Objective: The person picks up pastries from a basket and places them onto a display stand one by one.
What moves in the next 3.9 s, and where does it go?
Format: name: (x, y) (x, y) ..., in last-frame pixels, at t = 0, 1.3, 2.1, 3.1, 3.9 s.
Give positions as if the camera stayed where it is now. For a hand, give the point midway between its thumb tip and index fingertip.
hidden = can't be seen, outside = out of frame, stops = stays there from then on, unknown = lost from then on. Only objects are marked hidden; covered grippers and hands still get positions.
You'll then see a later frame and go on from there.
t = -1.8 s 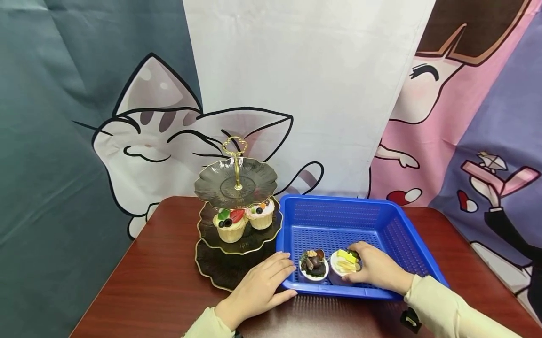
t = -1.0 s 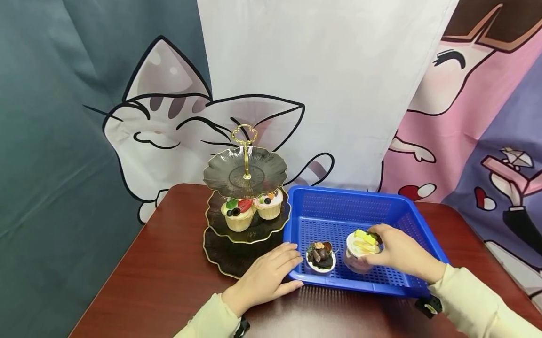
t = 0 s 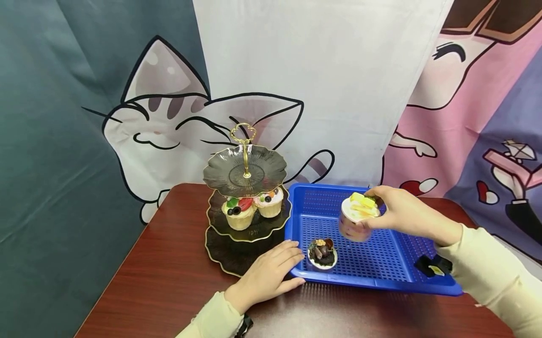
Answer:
pink layered cake with yellow topping: (359, 217) (317, 158) (278, 141) (258, 148) (257, 149)
right hand: (363, 213) (320, 154) (282, 139) (259, 147) (256, 148)

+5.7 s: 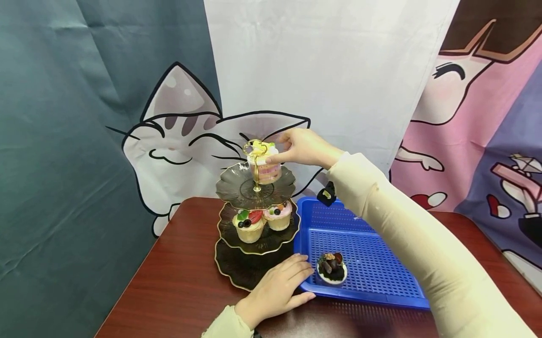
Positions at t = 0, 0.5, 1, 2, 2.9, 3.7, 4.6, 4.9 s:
right hand: (273, 151) (296, 158) (313, 179) (341, 229) (340, 262) (335, 271) stops

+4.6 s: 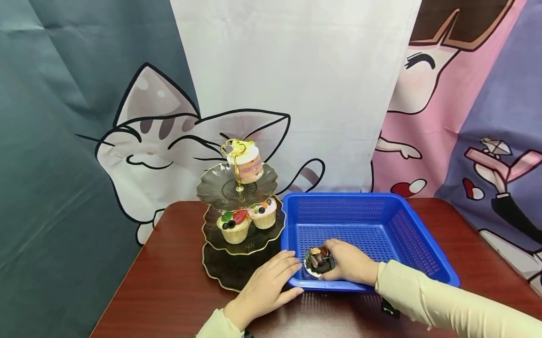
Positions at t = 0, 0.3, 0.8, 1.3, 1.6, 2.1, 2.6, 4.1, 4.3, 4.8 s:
pink layered cake with chocolate topping: (318, 262) (319, 260) (323, 256) (327, 245) (326, 232) (320, 215) (308, 194) (263, 172) (256, 174) (250, 178)
right hand: (321, 267) (321, 266) (326, 256) (329, 244) (328, 231) (323, 212) (313, 191) (266, 168) (258, 170) (251, 175)

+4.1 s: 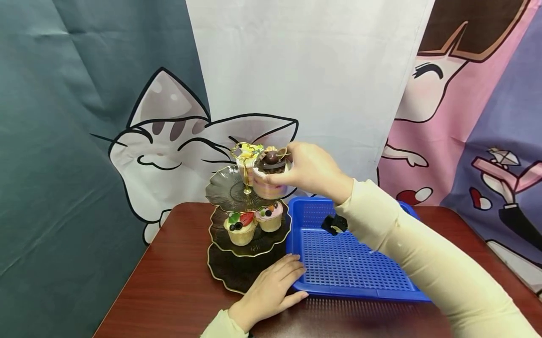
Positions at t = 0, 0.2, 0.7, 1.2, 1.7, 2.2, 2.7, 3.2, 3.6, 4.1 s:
pink layered cake with chocolate topping: (272, 175) (265, 176) (259, 181) stops
right hand: (274, 171) (267, 173) (260, 177) (259, 182) (257, 179) (256, 178) (256, 178) (259, 177) (272, 179) (296, 191)

